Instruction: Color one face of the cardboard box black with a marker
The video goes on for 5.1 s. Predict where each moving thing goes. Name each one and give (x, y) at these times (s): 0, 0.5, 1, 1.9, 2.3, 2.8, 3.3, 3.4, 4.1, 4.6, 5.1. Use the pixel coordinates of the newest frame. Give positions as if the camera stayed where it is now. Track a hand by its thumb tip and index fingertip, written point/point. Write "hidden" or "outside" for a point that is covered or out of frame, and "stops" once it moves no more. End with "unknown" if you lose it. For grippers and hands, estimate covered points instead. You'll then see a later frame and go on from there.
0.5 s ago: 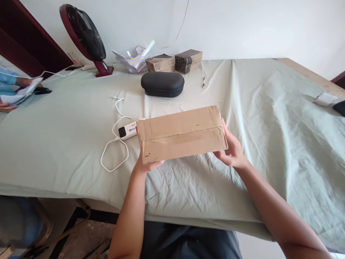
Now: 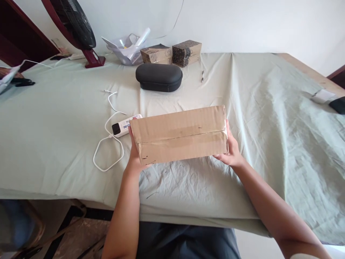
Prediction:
cardboard box with black-colored corner: (180, 135) (178, 134) (173, 124) (187, 125) (192, 112) (168, 126) (178, 118) (177, 120) (171, 126) (166, 130) (164, 134)
left hand: (130, 134)/(148, 127) (148, 148)/(141, 120) (139, 140)/(135, 119) (154, 141)/(154, 128) (167, 146)/(159, 129) (167, 146)/(158, 133) (166, 145)/(144, 119) (164, 144)/(140, 119) (141, 140)/(123, 121) (143, 138)/(123, 116) (145, 162)/(130, 120)
right hand: (210, 157)/(214, 118) (218, 148)/(218, 113) (210, 158)/(213, 119) (225, 136)/(217, 114) (202, 142)/(216, 84) (192, 159)/(177, 98) (175, 130)/(195, 83) (177, 127)/(199, 77) (211, 105)/(199, 92) (190, 139)/(175, 110) (192, 157)/(169, 139)

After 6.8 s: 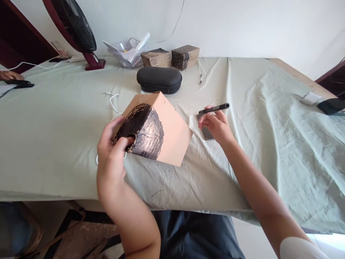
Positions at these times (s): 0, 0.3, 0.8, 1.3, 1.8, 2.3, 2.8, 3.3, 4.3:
cardboard box with black-colored corner: (154, 129) (157, 131) (158, 132) (158, 132) (158, 132) (159, 132) (159, 132) (159, 131) (149, 125)
black marker: (213, 109) (207, 113) (192, 119) (194, 118) (195, 117) (196, 118) (196, 116) (247, 113) (186, 175)
left hand: (129, 138)/(123, 117) (133, 137)/(128, 117) (134, 137)/(129, 117) (136, 136)/(130, 117) (135, 136)/(131, 117) (137, 136)/(132, 117) (137, 136)/(132, 117) (144, 137)/(137, 117) (141, 130)/(126, 116)
right hand: (206, 113)/(205, 110) (202, 114)/(201, 117) (189, 123)/(191, 126) (190, 122)/(196, 126) (191, 122)/(197, 128) (191, 125)/(193, 129) (190, 122)/(192, 124) (198, 125)/(204, 119) (164, 162)/(165, 167)

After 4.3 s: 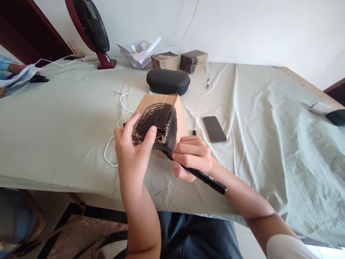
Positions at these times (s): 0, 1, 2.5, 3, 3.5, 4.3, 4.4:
cardboard box with black-colored corner: (161, 124) (167, 123) (182, 138) (172, 130) (163, 123) (166, 122) (166, 122)
black marker: (197, 173) (223, 163) (267, 151) (271, 140) (274, 130) (200, 133) (201, 133)
left hand: (154, 128)/(140, 114) (189, 147)/(143, 131) (188, 163)/(149, 120) unknown
right hand: (176, 159)/(176, 164) (198, 147)/(201, 156) (229, 133)/(229, 139) unknown

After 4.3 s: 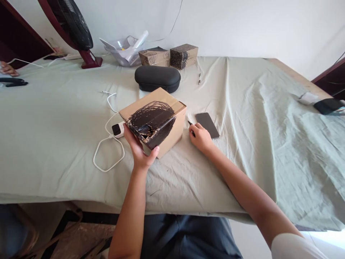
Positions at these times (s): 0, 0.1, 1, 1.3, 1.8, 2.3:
black marker: (192, 130) (194, 130) (190, 150) (178, 156) (186, 151) (189, 147)
small black marker cap: hidden hidden (177, 153) (169, 156) hidden hidden
left hand: (160, 150)/(124, 123) (160, 150)/(125, 123) (177, 156)/(177, 149) (166, 159)/(169, 152) (185, 163)/(187, 144) (174, 148)/(164, 127)
right hand: (191, 132)/(188, 132) (192, 133)/(189, 133) (186, 149)/(187, 151) (179, 157)/(183, 158) (177, 154)/(183, 152) (182, 148)/(190, 149)

